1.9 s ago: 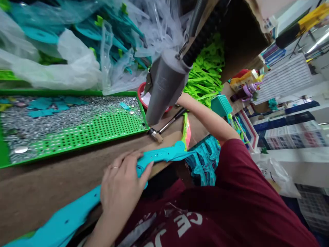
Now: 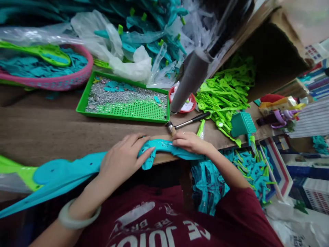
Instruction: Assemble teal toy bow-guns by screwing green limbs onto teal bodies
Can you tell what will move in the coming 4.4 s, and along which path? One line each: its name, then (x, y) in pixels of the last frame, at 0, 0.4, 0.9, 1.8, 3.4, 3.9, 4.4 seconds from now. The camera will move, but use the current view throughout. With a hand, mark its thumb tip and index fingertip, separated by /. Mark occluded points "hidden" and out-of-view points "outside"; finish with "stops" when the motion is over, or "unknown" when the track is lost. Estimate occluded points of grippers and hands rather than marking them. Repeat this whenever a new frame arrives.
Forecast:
assembled teal and green toy bow: (139, 150) (138, 149) (136, 149) (136, 151) hidden hidden (53, 242)
right hand: (176, 145)/(171, 146) (175, 145)/(171, 148) (176, 146)/(172, 147) (172, 148)/(171, 148) (291, 217)/(252, 185) (225, 181)/(201, 149) (143, 201)/(139, 189)

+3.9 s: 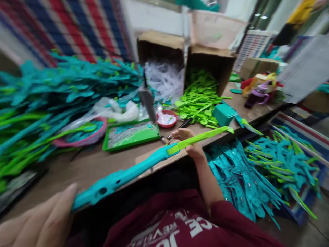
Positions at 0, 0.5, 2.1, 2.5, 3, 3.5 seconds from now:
assembled teal and green toy bow: (105, 189) (97, 192) hidden hidden hidden hidden
teal bow body half with wires: hidden hidden hidden (224, 189) (255, 180) (198, 161)
right hand: (185, 149)/(173, 140) (137, 175)/(130, 166) (240, 178)/(243, 181) (225, 197)/(227, 184) (249, 202)/(244, 186) (218, 166)/(214, 151)

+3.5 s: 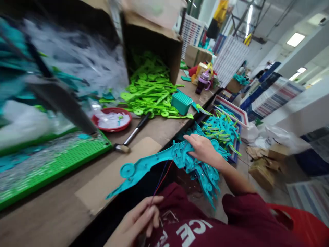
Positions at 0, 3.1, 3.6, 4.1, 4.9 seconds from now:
teal bow body half with wires: (172, 154) hidden (82, 192) (71, 197) (69, 195)
left hand: (152, 202)/(160, 199) outside unknown

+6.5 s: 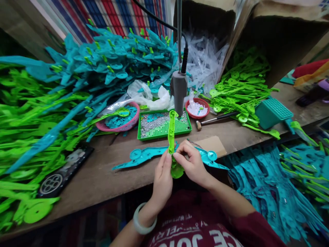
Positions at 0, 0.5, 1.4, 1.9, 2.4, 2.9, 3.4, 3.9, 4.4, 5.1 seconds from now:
teal bow body half with wires: (167, 152) (167, 152) (185, 153) (178, 155) stops
green bow limb with round end: (172, 143) (167, 143) (127, 169) (132, 148) (143, 148) (166, 162) (175, 153) (173, 151) (176, 154) (178, 160)
left hand: (169, 155)/(173, 149) (167, 152)/(171, 153) (126, 176)/(136, 172) (128, 155)/(140, 152) (143, 159)/(151, 153) (165, 164)/(171, 146) (175, 157)/(180, 157) (173, 160)/(175, 154) (176, 164)/(178, 160) (177, 167)/(183, 169)
right hand: (174, 153)/(179, 160) (173, 155)/(176, 156) (171, 174)/(163, 166) (148, 162)/(155, 171) (158, 161)/(155, 163) (168, 149)/(170, 152) (179, 150)/(180, 154) (180, 153)/(173, 152) (180, 155)/(175, 155) (180, 159)/(178, 157)

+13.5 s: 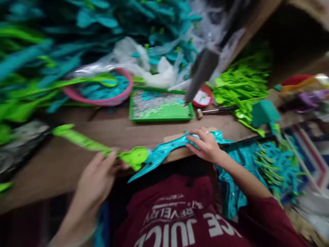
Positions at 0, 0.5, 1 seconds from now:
teal bow body half with wires: (185, 141) (175, 140) (172, 139)
green bow limb with round end: (105, 149) (97, 158) (104, 155)
left hand: (121, 149)/(125, 151) (111, 161)/(115, 163) (119, 155)/(122, 162)
right hand: (184, 144)/(181, 137) (148, 158)/(144, 144) (141, 149)/(140, 151)

